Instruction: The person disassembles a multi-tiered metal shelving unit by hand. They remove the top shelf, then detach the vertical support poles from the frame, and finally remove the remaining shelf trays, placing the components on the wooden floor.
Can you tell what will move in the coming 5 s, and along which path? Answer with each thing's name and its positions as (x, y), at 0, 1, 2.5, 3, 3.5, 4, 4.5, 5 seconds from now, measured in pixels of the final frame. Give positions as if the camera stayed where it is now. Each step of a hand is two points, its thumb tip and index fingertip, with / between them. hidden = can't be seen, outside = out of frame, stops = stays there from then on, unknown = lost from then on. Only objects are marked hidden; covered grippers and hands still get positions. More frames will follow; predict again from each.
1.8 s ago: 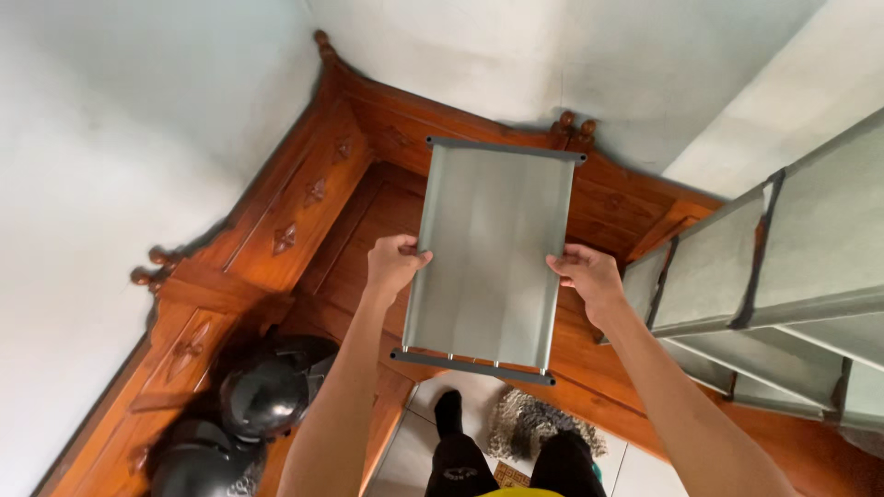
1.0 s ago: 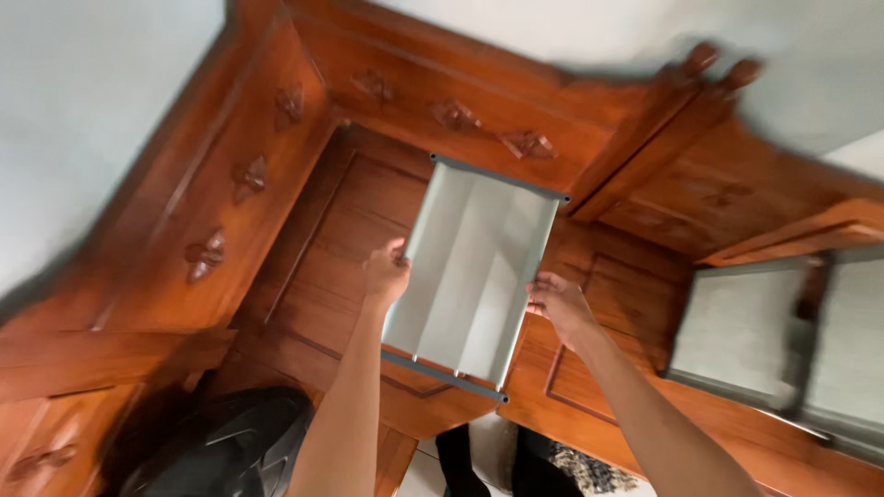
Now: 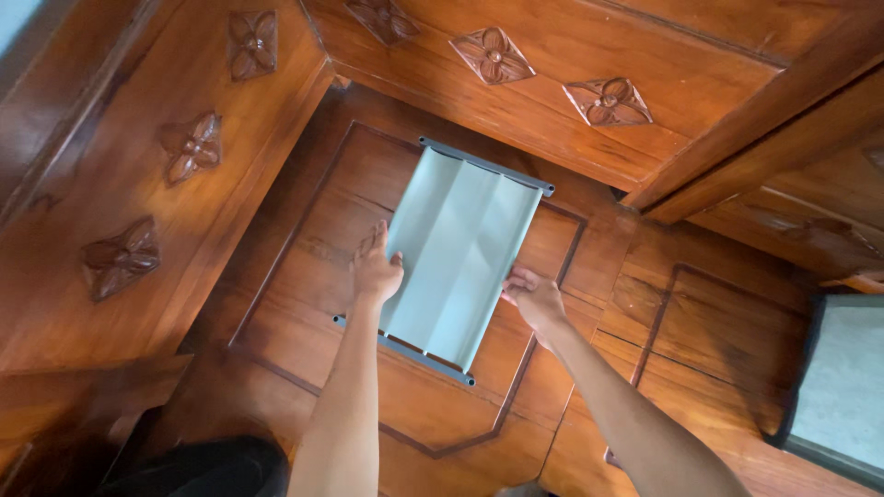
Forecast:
gray fabric shelf tray with dark end bars: (453, 260) (433, 281) stops

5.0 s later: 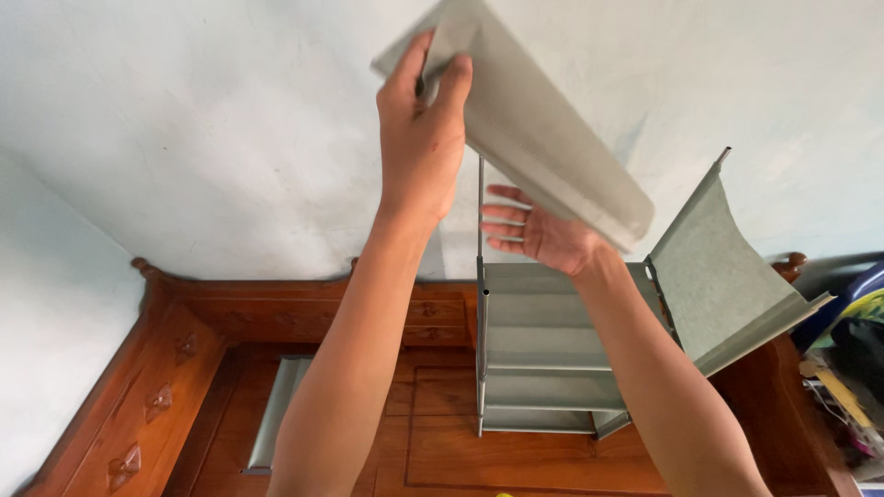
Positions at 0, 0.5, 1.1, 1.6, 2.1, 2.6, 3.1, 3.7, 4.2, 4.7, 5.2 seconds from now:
gray fabric side panel: (525, 124) (572, 219) (637, 282) (584, 313) (575, 315) (602, 331) stops
gray fabric side panel: (721, 273) (721, 273) (721, 273) (721, 273) (721, 273) (721, 273) (721, 273) (728, 295) (745, 244) (782, 188) (771, 142)
left hand: (471, 57)/(472, 21) (483, 265)/(479, 200) (587, 339)/(571, 266) (536, 355)/(523, 321) (569, 360)/(552, 325) (571, 377)/(558, 332) (682, 310)/(754, 273) (771, 269)/(788, 270) (754, 297)/(820, 235) (836, 257)/(821, 204) (783, 181)/(775, 109)
right hand: (531, 178)/(496, 192) (656, 169)/(657, 153) (699, 215)/(714, 188) (612, 254)/(630, 223) (586, 359)/(579, 329) (595, 381)/(594, 345) (790, 367)/(815, 366) (764, 352)/(776, 343) (801, 321)/(818, 314) (866, 263)/(879, 258) (877, 183)/(882, 174)

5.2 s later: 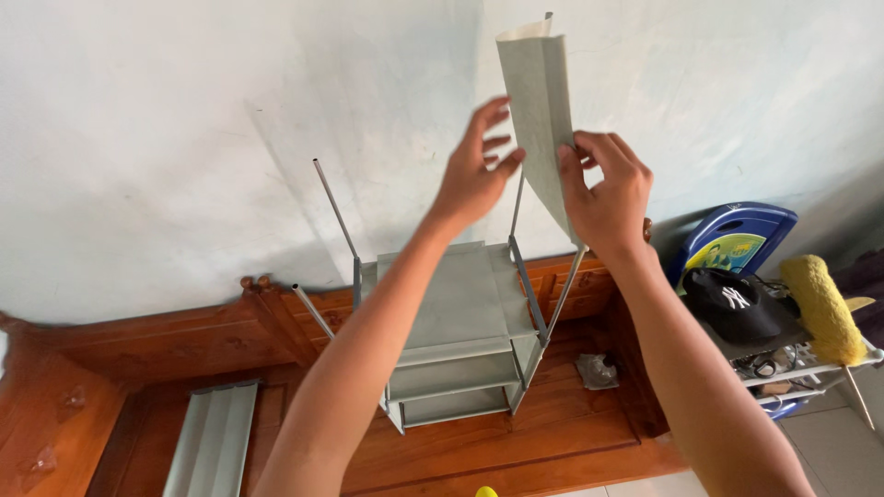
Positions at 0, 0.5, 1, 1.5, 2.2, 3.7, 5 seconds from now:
gray fabric side panel: (541, 124) (482, 66) (435, 180) (445, 286) (441, 296) (439, 306) outside
left hand: (526, 154)/(508, 96) (431, 122)/(421, 89) (381, 146)/(385, 167) (395, 258)/(381, 253) (404, 306)/(375, 304) (392, 311)/(377, 301) outside
right hand: (568, 147)/(570, 140) (519, 66)/(510, 62) (456, 86)/(469, 25) (476, 256)/(495, 240) (479, 297)/(504, 272) (484, 303)/(498, 297) outside/(255, 451)

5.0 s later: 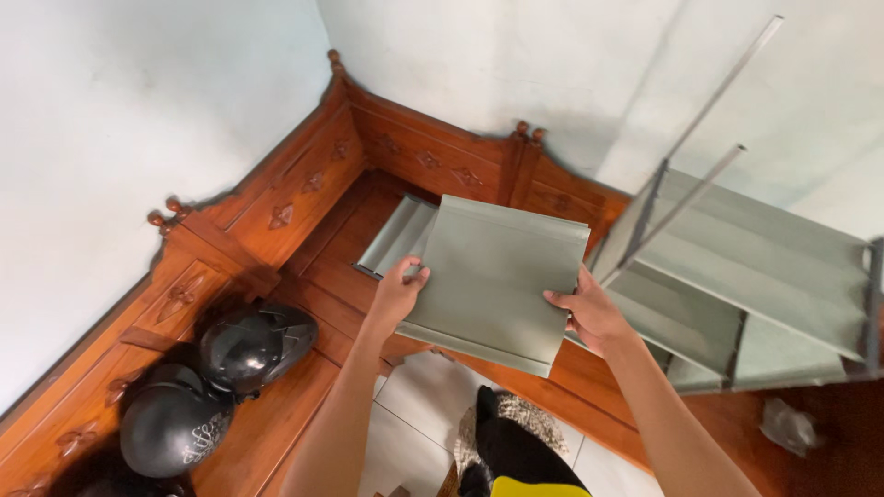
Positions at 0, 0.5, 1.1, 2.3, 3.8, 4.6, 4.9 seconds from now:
gray fabric side panel: (495, 283) (426, 215) (412, 227) stops
metal support pole: (684, 204) (684, 204) (684, 204) (684, 204) (684, 204) (658, 229) (653, 222)
left hand: (428, 272)/(423, 266) (384, 234)/(377, 220) (381, 230)/(380, 218) (379, 185)/(382, 177) (608, 271)/(616, 246) (610, 281)/(620, 253) (613, 273)/(612, 261)
right hand: (545, 293)/(551, 256) (460, 208)/(465, 194) (435, 227)/(437, 226) (467, 203)/(467, 204) (660, 274)/(668, 257) (624, 259)/(623, 255) (623, 258)/(617, 258)

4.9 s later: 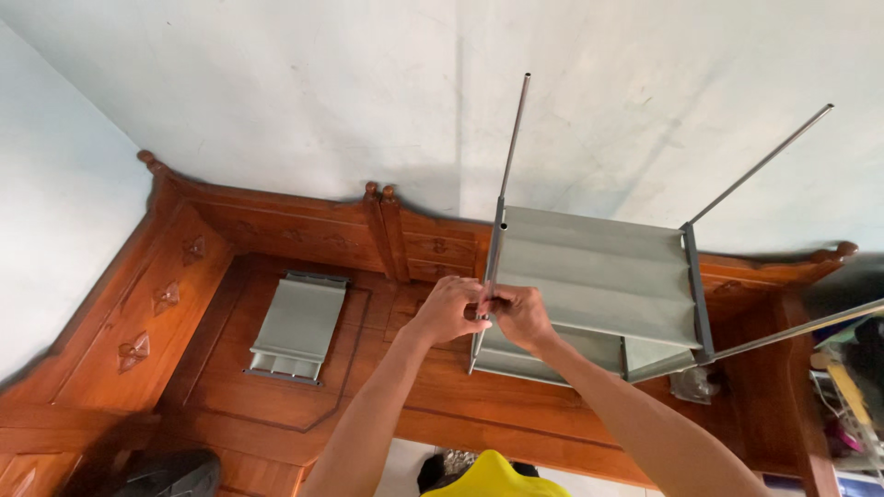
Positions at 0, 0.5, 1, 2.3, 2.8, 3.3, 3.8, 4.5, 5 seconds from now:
left hand: (488, 324)/(483, 309) (491, 314)/(481, 312) (492, 324)/(486, 312) (498, 298)/(498, 276) (504, 294)/(514, 297) (505, 287)/(506, 298) (510, 290)/(515, 282) (506, 287)/(515, 291) (501, 288)/(512, 293)
right hand: (491, 304)/(484, 308) (483, 299)/(479, 304) (473, 290)/(485, 313) (506, 296)/(500, 282) (493, 333)/(493, 305) (485, 330)/(485, 307) stops

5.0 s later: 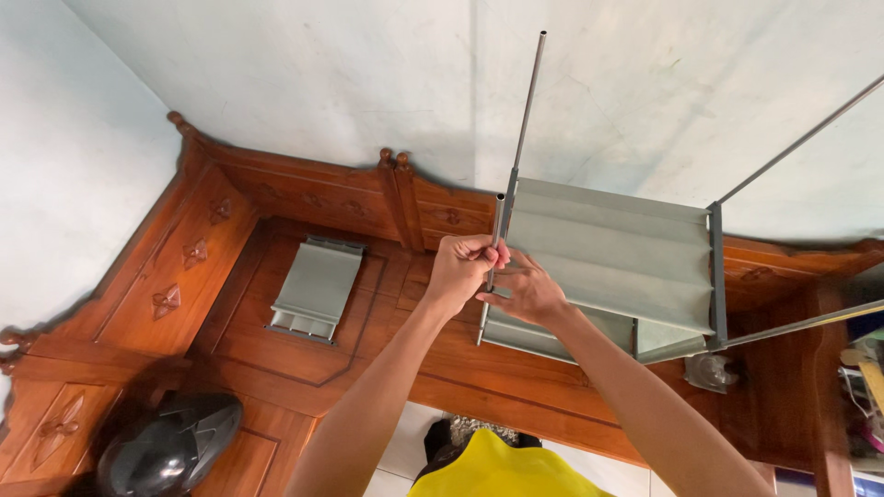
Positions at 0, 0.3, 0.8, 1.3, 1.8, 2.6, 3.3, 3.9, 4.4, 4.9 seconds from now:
metal support pole: (495, 240) (501, 245) (492, 235) (493, 234) (496, 240) (499, 246) (501, 218) (502, 241) (490, 242) (497, 237)
left hand: (496, 255)/(505, 261) (502, 258)/(510, 264) (496, 247)/(505, 246) (494, 213)/(511, 219) (505, 218)/(510, 219) (499, 240)/(490, 239) (503, 219)/(496, 226) (517, 199)/(497, 228) (484, 282)/(498, 252) (490, 306)/(497, 277)
right hand: (482, 300)/(488, 276) (481, 300)/(488, 277) (480, 299)/(487, 276) (488, 296)/(481, 268) (480, 302)/(481, 277) (482, 301)/(486, 284) (494, 295)/(484, 269) (484, 297)/(485, 277) (491, 246)/(478, 242) (491, 224)/(487, 242)

